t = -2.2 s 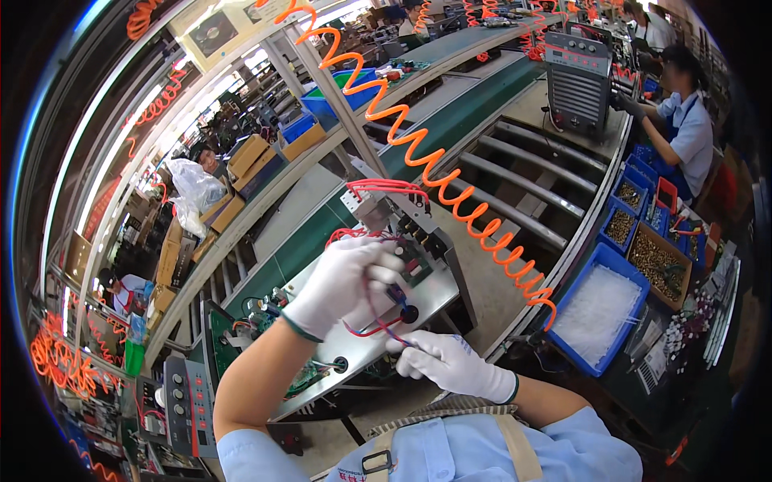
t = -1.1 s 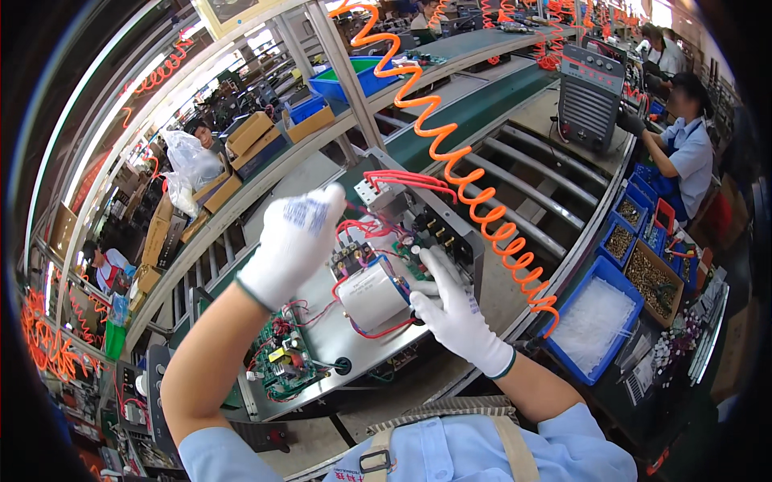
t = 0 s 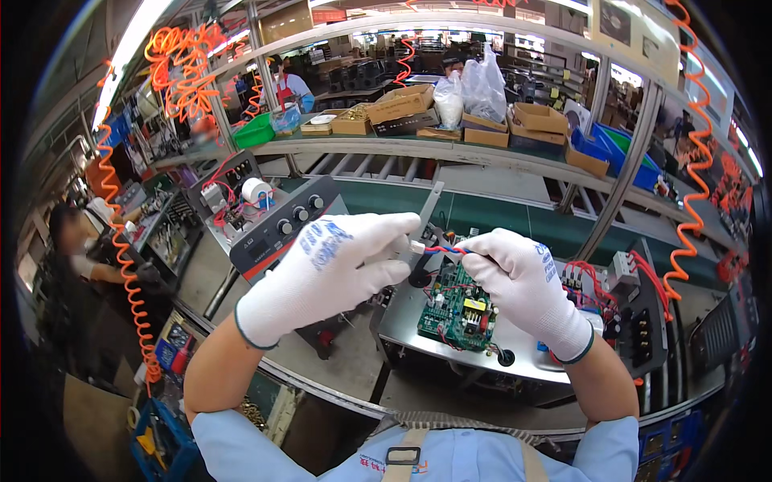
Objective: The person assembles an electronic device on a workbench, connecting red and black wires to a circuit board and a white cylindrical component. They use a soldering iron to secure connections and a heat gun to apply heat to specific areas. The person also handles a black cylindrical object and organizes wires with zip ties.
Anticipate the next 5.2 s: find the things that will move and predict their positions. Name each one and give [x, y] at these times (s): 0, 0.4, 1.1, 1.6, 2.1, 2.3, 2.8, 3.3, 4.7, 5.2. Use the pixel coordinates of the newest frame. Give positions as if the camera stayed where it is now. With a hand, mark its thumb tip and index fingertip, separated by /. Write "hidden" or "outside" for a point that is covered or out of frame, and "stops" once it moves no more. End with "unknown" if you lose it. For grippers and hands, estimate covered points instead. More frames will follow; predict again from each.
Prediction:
twisted red and blue wire with white connector: [444, 249] [456, 222] [578, 241] [576, 242] [581, 241] [583, 240] [587, 239] [563, 219] [563, 219] hidden
left hand: [399, 266]/[411, 231] [431, 216]/[434, 205] [416, 220]/[440, 196] [414, 225]/[438, 200] [414, 223]/[437, 202] [421, 218]/[444, 203] [421, 262]/[443, 240] [444, 260]/[449, 259] [396, 201]/[399, 190] unknown
right hand: [465, 262]/[462, 253] [455, 214]/[449, 211] [492, 249]/[499, 247] [492, 246]/[500, 247] [494, 249]/[493, 248] [493, 251]/[492, 248] [490, 239]/[494, 227] [628, 326]/[642, 286] [600, 456]/[606, 447] unknown

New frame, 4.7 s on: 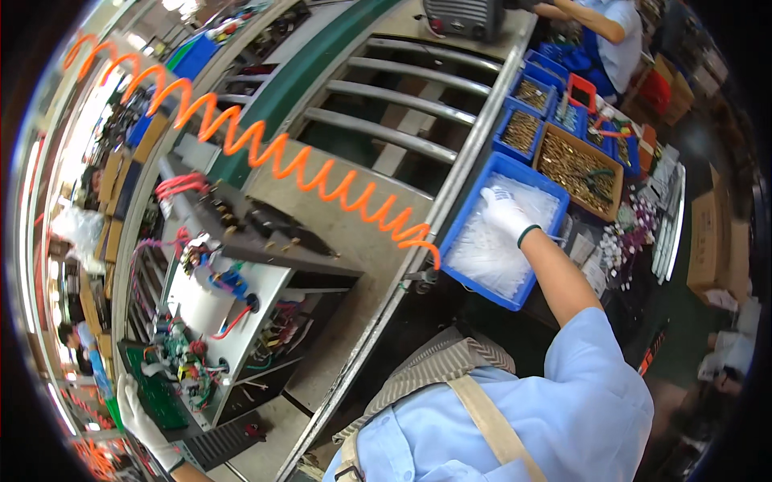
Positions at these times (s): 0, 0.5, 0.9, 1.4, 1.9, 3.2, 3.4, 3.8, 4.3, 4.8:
black thermos flask with strap: hidden hidden hidden hidden hidden outside outside outside outside [584, 452]
round black and steel thermos lid: hidden hidden hidden hidden hidden outside outside outside outside [622, 430]
right hand: [485, 207]/[479, 193] [647, 307]/[639, 294] [574, 387]/[587, 375] [577, 329]/[583, 322] [572, 339]/[580, 330] outside outside outside/[603, 480] outside/[622, 476] [608, 448]/[626, 416]

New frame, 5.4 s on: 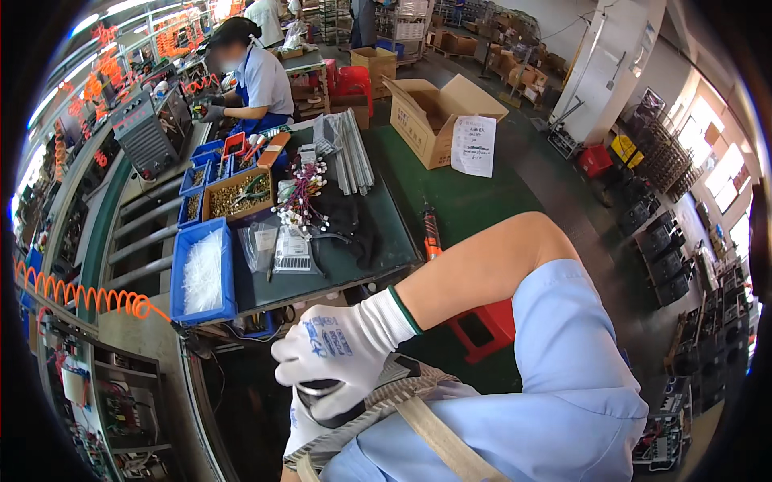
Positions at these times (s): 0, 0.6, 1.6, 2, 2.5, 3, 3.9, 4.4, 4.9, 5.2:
black thermos flask with strap: [334, 412] [324, 399] [305, 410] [290, 417] [277, 427] [267, 439] [227, 463] outside outside outside
round black and steel thermos lid: [318, 388] [309, 363] [296, 392] [277, 397] [253, 416] [236, 430] [353, 266] hidden hidden hidden
left hand: [372, 415]/[327, 364] [358, 414]/[313, 366] [343, 410]/[295, 360] [338, 412]/[276, 365] [325, 420]/[250, 373] [315, 428]/[236, 387] [263, 463]/[170, 432] outside/[140, 455] outside unknown
right hand: [324, 406]/[298, 374] [295, 368]/[294, 350] [330, 419]/[265, 375] [317, 406]/[255, 409] [307, 425]/[242, 437] [300, 450]/[220, 434] [364, 284]/[348, 231] [461, 330]/[455, 319] [396, 326]/[398, 315] [423, 326]/[420, 318]

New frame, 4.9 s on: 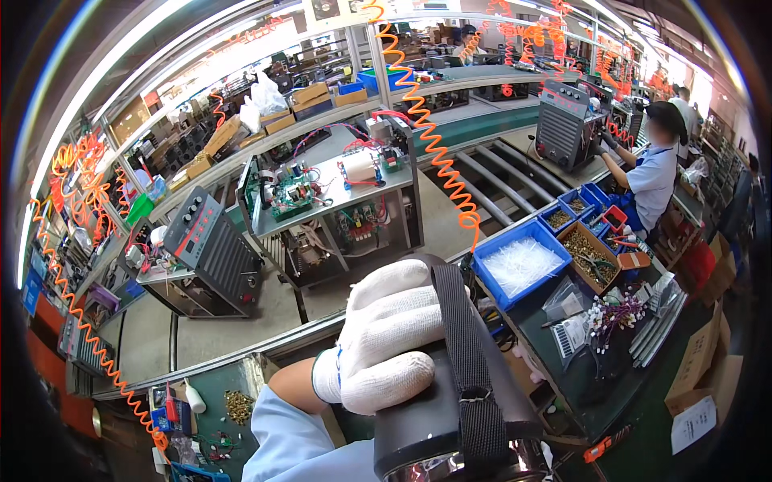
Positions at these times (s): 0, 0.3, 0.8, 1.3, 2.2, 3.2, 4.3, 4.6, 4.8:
black thermos flask with strap: [449, 380] [463, 379] [467, 379] [476, 387] [492, 395] [502, 408] [506, 413] [509, 405] [514, 395]
round black and steel thermos lid: hidden hidden hidden hidden hidden hidden [572, 411] [626, 408] [582, 413]
left hand: [431, 381]/[429, 356] [445, 382]/[441, 375] [466, 389]/[458, 396] [479, 404]/[494, 406] [484, 400]/[493, 427] [502, 402]/[505, 448] [488, 407]/[499, 384] [497, 438]/[521, 354] [512, 435]/[537, 362]
right hand: [528, 445]/[536, 442] [523, 465]/[528, 460] [520, 467]/[525, 459] [519, 473]/[523, 464] [523, 464]/[525, 464] [520, 464]/[526, 461] [575, 416]/[581, 392] [606, 456]/[637, 358] [572, 449]/[585, 379]

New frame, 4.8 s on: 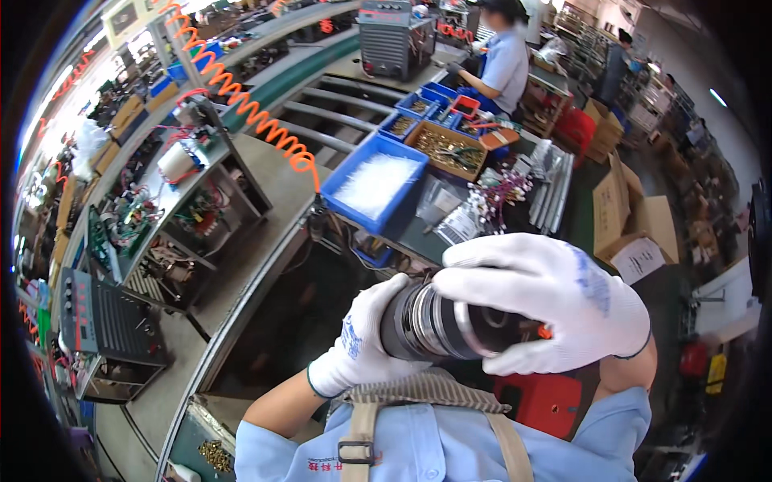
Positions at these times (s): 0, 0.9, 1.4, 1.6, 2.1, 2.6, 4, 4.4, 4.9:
black thermos flask with strap: [404, 323] [430, 346] [443, 363] [458, 362] [498, 327] [494, 325] hidden hidden hidden
round black and steel thermos lid: [480, 323] [482, 345] [488, 369] [495, 367] [501, 344] [494, 334] hidden hidden hidden
bunch of white zip ties: hidden hidden hidden hidden hidden hidden hidden [358, 200] [415, 159]
left hand: [432, 363]/[409, 278] [428, 367]/[441, 322] [440, 384]/[461, 344] [451, 377]/[471, 340] [366, 366]/[361, 346] [326, 379]/[321, 364] [285, 349]/[281, 345] [290, 352]/[283, 355] [267, 330]/[265, 329]
right hand: [497, 364]/[456, 285] [466, 357]/[481, 340] [470, 381]/[490, 351] [475, 377]/[497, 349] [488, 350]/[514, 336] [485, 335]/[507, 323] [358, 206]/[359, 203] [354, 209]/[354, 205] [407, 149]/[410, 151]

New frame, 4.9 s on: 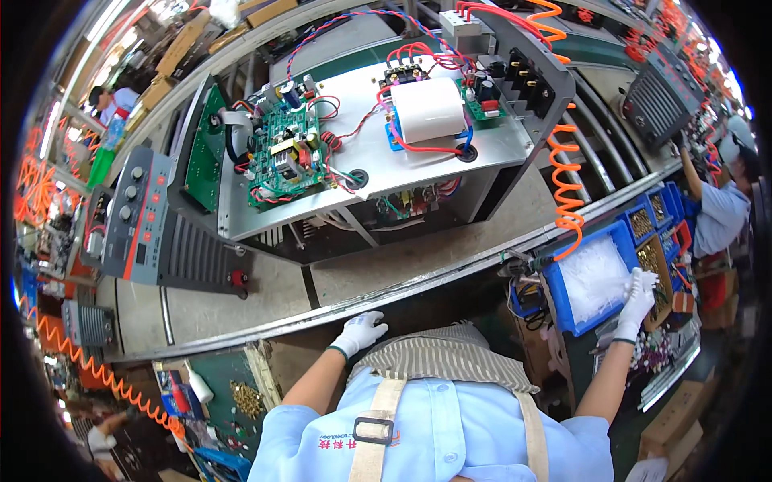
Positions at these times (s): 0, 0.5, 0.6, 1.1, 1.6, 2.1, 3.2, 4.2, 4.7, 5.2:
bunch of white zip ties: [636, 283] [502, 278] [474, 244] [424, 269] [415, 268] hidden hidden [333, 270] [316, 296] hidden
single white zip tie: hidden hidden hidden hidden hidden [389, 253] [377, 240] [370, 243] [372, 248] [379, 250]
left hand: [385, 328]/[379, 317] [463, 278]/[472, 240] [475, 273]/[484, 241] [439, 283]/[447, 291] [431, 279]/[436, 290] [421, 303]/[424, 297] [366, 263]/[363, 253] [372, 257]/[360, 236] [359, 259]/[355, 259] [372, 266]/[369, 268]
right hand: [638, 269]/[637, 269] [530, 259]/[522, 253] [468, 257]/[466, 249] [438, 257]/[433, 259] [436, 262]/[434, 256] [426, 255]/[423, 250] [394, 239]/[387, 240] [385, 246]/[376, 247] [382, 243]/[375, 244] [390, 251]/[391, 247]

